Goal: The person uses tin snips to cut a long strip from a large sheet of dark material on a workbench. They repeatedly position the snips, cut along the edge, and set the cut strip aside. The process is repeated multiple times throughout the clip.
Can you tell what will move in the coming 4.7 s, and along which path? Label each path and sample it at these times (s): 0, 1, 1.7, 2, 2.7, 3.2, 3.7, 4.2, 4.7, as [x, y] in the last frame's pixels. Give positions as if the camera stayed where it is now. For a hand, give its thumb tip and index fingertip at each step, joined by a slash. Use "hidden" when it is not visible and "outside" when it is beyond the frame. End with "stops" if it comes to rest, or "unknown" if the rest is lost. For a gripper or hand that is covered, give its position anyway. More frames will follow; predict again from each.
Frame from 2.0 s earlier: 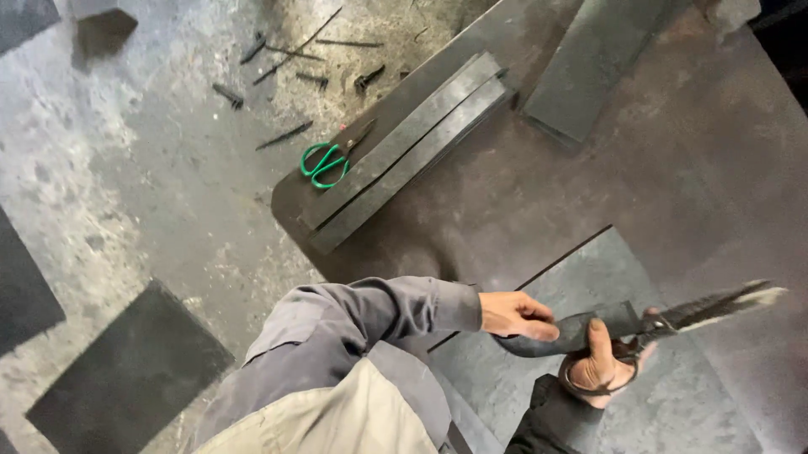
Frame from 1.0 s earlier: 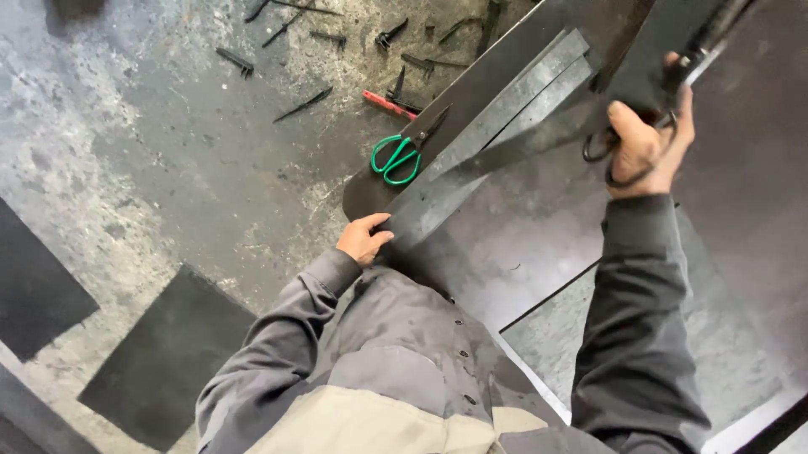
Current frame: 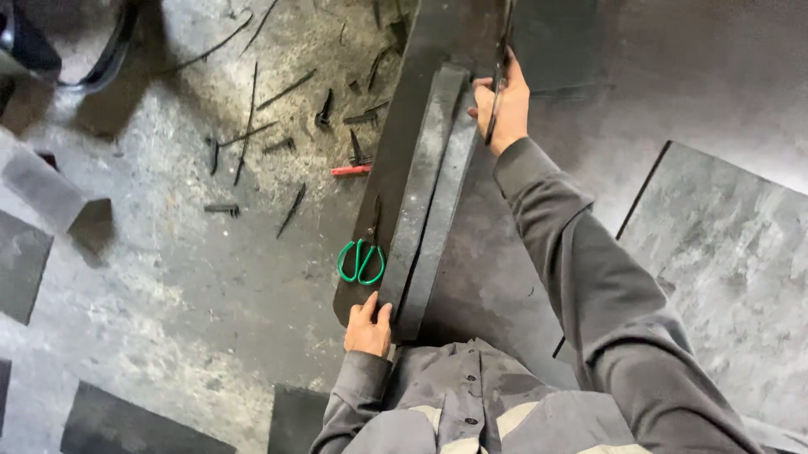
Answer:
large metal snips: [502, 63] [547, 388] [548, 401] [549, 386] [547, 380] [548, 377] [555, 380] [566, 362] [551, 351]
large dark rubber sheet: [720, 284] [748, 377] [749, 408] [739, 400] [761, 399] [771, 392] [765, 379] [788, 383] [796, 363]
dark rubber strip: [443, 202] [431, 174] stops
left hand: [388, 307]/[376, 292] [525, 324]/[515, 320] [544, 335]/[535, 334] [545, 336]/[523, 324] [549, 338]/[537, 332] [553, 340]/[541, 335] [552, 327]/[536, 320] [550, 336]/[546, 338] [561, 314]/[549, 317]
right hand: [480, 89]/[502, 48] [540, 402]/[541, 384] [547, 422]/[542, 398] [545, 408]/[543, 384] [547, 400]/[539, 377] [544, 397]/[541, 376] [546, 401]/[555, 379] [555, 378]/[568, 356] [538, 374]/[552, 352]

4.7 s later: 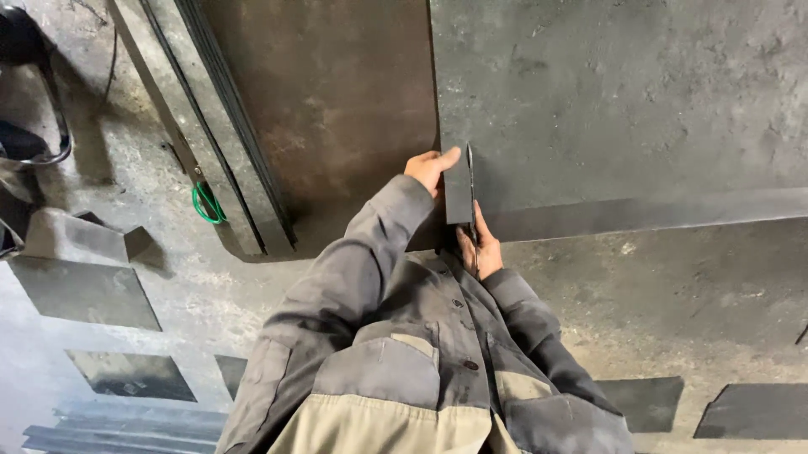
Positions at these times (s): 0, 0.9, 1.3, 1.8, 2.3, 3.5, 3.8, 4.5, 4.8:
large metal snips: [472, 202] [461, 190] [458, 188] [464, 164] [458, 135] [455, 90] [455, 96] [456, 36] [454, 32]
dark rubber strip: [456, 170] [442, 166] [441, 165] [447, 140] [442, 118] [439, 80] [438, 74] [446, 57] [442, 56]
left hand: [460, 157]/[460, 165] [446, 163]/[448, 167] [445, 156]/[436, 156] [447, 148]/[445, 153] [447, 150]/[451, 154] [441, 93]/[448, 98] [436, 46]/[434, 53] [439, 32]/[444, 41] [435, 16]/[442, 27]
right hand: [463, 233]/[476, 202] [453, 218]/[464, 185] [449, 219]/[465, 185] [451, 207]/[468, 167] [442, 183]/[461, 144] [439, 140]/[462, 99] [444, 133]/[462, 94] [441, 85]/[463, 40] [444, 81]/[462, 35]

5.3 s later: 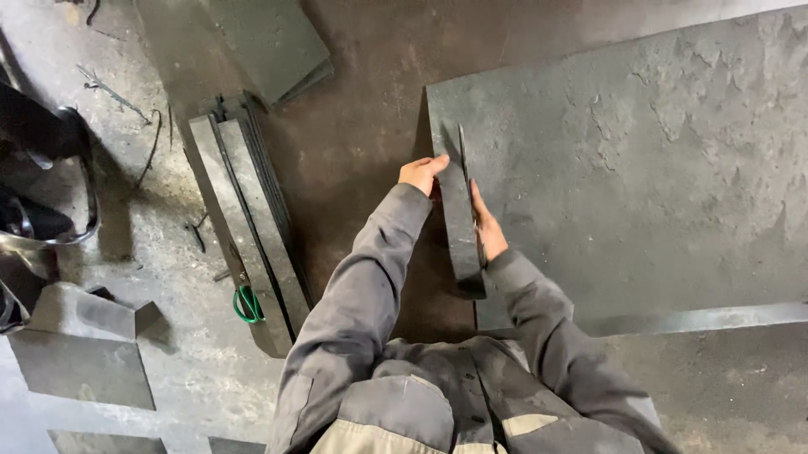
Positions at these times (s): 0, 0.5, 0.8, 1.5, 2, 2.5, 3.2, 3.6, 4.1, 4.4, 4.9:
large metal snips: [468, 179] [461, 171] [459, 176] [463, 159] [494, 167] [415, 294] [244, 178] [246, 110] [263, 96] [319, 99] [582, 286]
dark rubber strip: [457, 208] [453, 205] [451, 215] [445, 203] [457, 218] [428, 290] [316, 209] [301, 202] [297, 214] [290, 231] [290, 231]
left hand: [445, 155]/[448, 161] [442, 158]/[446, 162] [436, 132]/[445, 140] [444, 139]/[451, 145] [441, 180]/[451, 183] [402, 328]/[414, 323] [346, 330]/[346, 318] [340, 322]/[325, 306] [333, 325]/[317, 312] [332, 335]/[317, 327] [407, 268]/[409, 266]
right hand: [457, 218]/[473, 180] [452, 209]/[468, 173] [459, 214]/[467, 179] [454, 179]/[463, 146] [490, 189]/[493, 172] [392, 327]/[413, 264] [242, 192]/[229, 155] [254, 142]/[235, 101] [264, 123]/[255, 86] [313, 131]/[319, 97] [559, 281]/[580, 273]

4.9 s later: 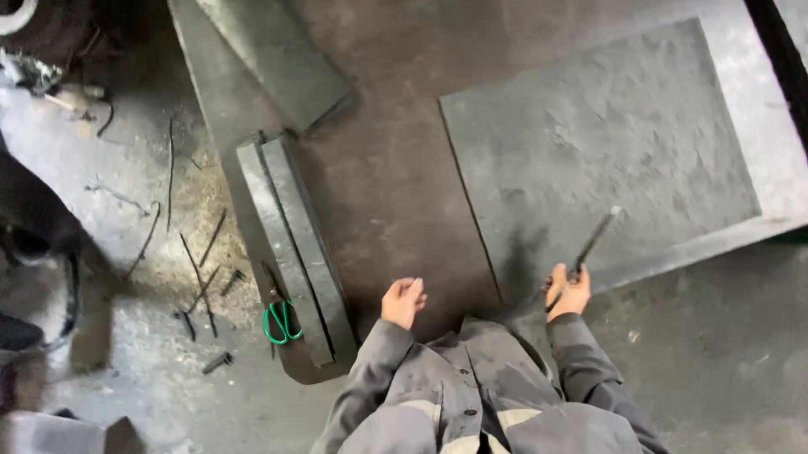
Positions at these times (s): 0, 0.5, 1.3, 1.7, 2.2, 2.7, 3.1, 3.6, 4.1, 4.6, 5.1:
large metal snips: [578, 265] [607, 298] [585, 271] [517, 332] [499, 350] [491, 331] [492, 326] [491, 324] [487, 324] [488, 322] [482, 291]
large dark rubber sheet: [600, 161] [579, 199] [558, 193] [577, 200] [568, 222] [559, 215] [560, 210] [561, 202] [565, 198] [563, 188] [565, 178]
left hand: [419, 282]/[419, 283] [461, 270]/[448, 277] [440, 274]/[429, 282] [461, 289]/[443, 288] [465, 291]/[459, 293] [463, 291]/[459, 294] [462, 290]/[462, 293] [463, 291]/[464, 294] [463, 293]/[464, 296] [465, 281]/[463, 285] [457, 283]/[458, 287]
right hand: [558, 263]/[571, 257] [591, 289]/[610, 292] [570, 278]/[591, 278] [524, 352]/[516, 351] [504, 370]/[496, 359] [493, 347]/[486, 335] [493, 343]/[485, 330] [492, 341]/[483, 330] [486, 343]/[482, 329] [487, 344]/[491, 319] [479, 312]/[482, 283]

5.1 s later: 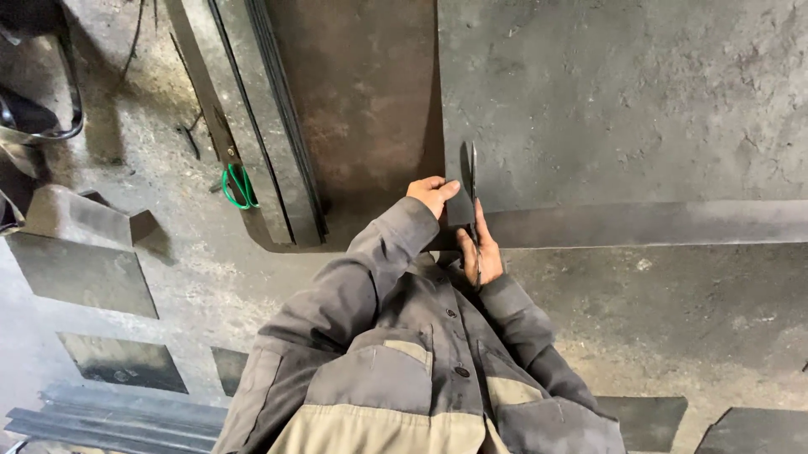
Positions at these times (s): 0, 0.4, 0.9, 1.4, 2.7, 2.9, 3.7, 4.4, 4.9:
large metal snips: [475, 208] [470, 205] [475, 172] [471, 159] [468, 114] [470, 119] [472, 66] [482, 19] [479, 4]
large dark rubber sheet: [631, 98] outside stops
dark rubber strip: [458, 195] [456, 173] [460, 158] [457, 140] [455, 90] [454, 91] [459, 61] [466, 39] [466, 29]
left hand: [456, 183]/[458, 186] [455, 179]/[457, 184] [455, 158]/[458, 165] [457, 156]/[460, 161] [454, 113]/[460, 120] [456, 79]/[454, 87] [456, 65]/[461, 75] [459, 11]/[462, 25] outside/[462, 11]
right hand: [462, 233]/[478, 198] [461, 231]/[477, 198] [462, 206]/[477, 170] [458, 196]/[474, 165] [457, 160]/[476, 123] [457, 162]/[477, 123] [459, 114]/[481, 73] [463, 64]/[482, 18] [464, 55]/[485, 16]

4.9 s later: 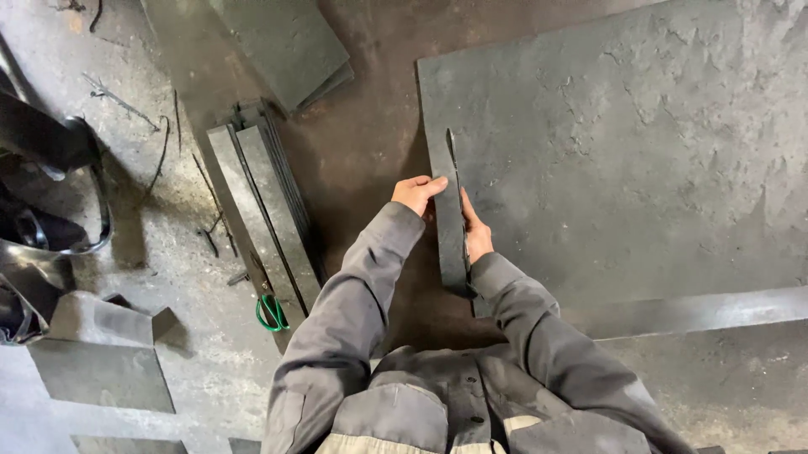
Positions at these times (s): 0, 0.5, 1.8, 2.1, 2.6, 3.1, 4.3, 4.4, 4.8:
large metal snips: [457, 183] [457, 158] [461, 137] [459, 127] [455, 126] [465, 130] [313, 212] [293, 223] [241, 162]
dark rubber strip: [448, 202] [453, 195] [442, 189] [438, 181] [435, 182] [427, 185] [350, 238] [300, 255] [269, 225]
left hand: [442, 178]/[444, 187] [435, 134]/[438, 142] [436, 101]/[440, 109] [434, 97]/[439, 106] [431, 99]/[438, 107] [415, 118]/[424, 120] [350, 328]/[351, 314] [344, 323]/[342, 310] [330, 306]/[322, 296]
right hand: [448, 222]/[463, 189] [450, 199]/[463, 161] [452, 158]/[463, 126] [444, 150]/[460, 112] [450, 146]/[452, 111] [461, 150]/[468, 129] unknown

